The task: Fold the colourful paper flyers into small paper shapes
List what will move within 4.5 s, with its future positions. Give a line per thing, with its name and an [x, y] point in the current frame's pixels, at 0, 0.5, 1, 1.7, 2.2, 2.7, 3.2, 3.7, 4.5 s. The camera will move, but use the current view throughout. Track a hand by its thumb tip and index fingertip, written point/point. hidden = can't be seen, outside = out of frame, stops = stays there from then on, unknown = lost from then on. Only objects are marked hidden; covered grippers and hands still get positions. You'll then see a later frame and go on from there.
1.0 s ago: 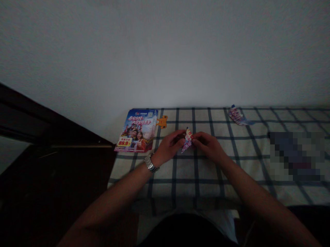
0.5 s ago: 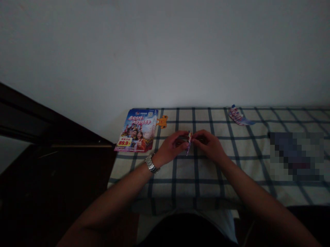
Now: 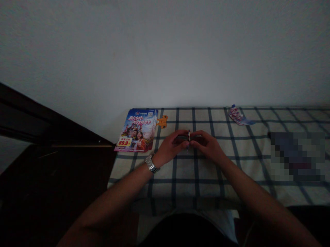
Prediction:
left hand: [189, 144]/[188, 133] [190, 146]/[189, 134] [189, 144]/[189, 134] [189, 144]/[188, 134] [189, 144]/[188, 134] [187, 142]/[187, 133] [184, 139]/[187, 133] stops
right hand: [190, 143]/[190, 137] [191, 143]/[190, 137] [191, 142]/[190, 137] [190, 143]/[189, 137] [190, 143]/[189, 137] [192, 142]/[189, 137] [194, 139]/[188, 135] stops

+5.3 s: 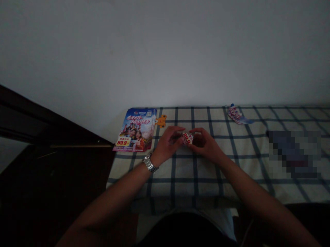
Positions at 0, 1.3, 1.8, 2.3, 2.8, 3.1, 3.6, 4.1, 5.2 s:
small folded colourful paper flyer: [188, 139] [186, 140] [185, 140] [185, 141] [185, 142] [185, 142] [186, 143] [186, 143] [187, 146]
left hand: [184, 139]/[184, 130] [187, 141]/[185, 138] [188, 142]/[185, 137] [187, 143]/[185, 138] [187, 142]/[186, 139] [188, 141]/[185, 140] [187, 140]/[184, 143] [187, 140]/[185, 139] [187, 143]/[186, 145]
right hand: [188, 147]/[190, 134] [189, 143]/[186, 139] [188, 144]/[186, 142] [188, 143]/[186, 143] [188, 143]/[187, 145] [189, 143]/[188, 145] [188, 143]/[188, 146] [189, 142]/[189, 144] [190, 141]/[190, 143]

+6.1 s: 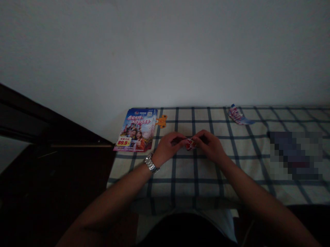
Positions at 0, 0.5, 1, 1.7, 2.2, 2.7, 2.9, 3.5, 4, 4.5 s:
right hand: [193, 138]/[195, 141] [192, 139]/[195, 141] [189, 143]/[190, 142] [189, 144]/[190, 146] [187, 148]/[187, 145] [191, 141]/[192, 140] [191, 141]/[192, 140] [191, 141]/[192, 140] [193, 139]/[194, 140] [193, 138]/[194, 139]

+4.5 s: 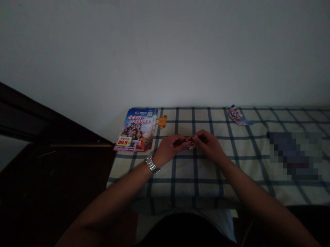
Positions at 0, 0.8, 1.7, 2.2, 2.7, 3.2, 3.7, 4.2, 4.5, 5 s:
left hand: [189, 144]/[187, 143] [190, 146]/[187, 142] [187, 143]/[186, 143] [188, 143]/[185, 145] [187, 143]/[186, 144] [187, 142]/[185, 143] [186, 142]/[185, 141] [186, 142]/[186, 136] [186, 141]/[186, 139] [186, 142]/[186, 141]

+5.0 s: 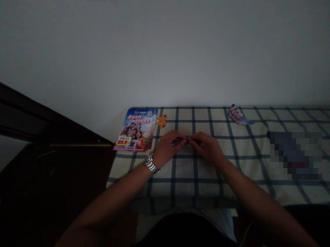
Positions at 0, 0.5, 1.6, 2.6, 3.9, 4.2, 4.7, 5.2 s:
small folded colourful paper flyer: [188, 139] [188, 139] [187, 135] [186, 132] [187, 135] [187, 136] [187, 139] [188, 140]
left hand: [185, 141]/[185, 140] [187, 142]/[188, 141] [178, 131]/[177, 131] [175, 129]/[173, 130] [184, 138]/[180, 131] [183, 139]/[181, 132] [185, 142]/[184, 136] [186, 142]/[185, 139]
right hand: [190, 143]/[188, 141] [190, 142]/[188, 142] [197, 133]/[196, 133] [201, 129]/[199, 131] [198, 132]/[197, 133] [194, 137]/[196, 131] [190, 142]/[190, 139] [191, 141]/[190, 140]

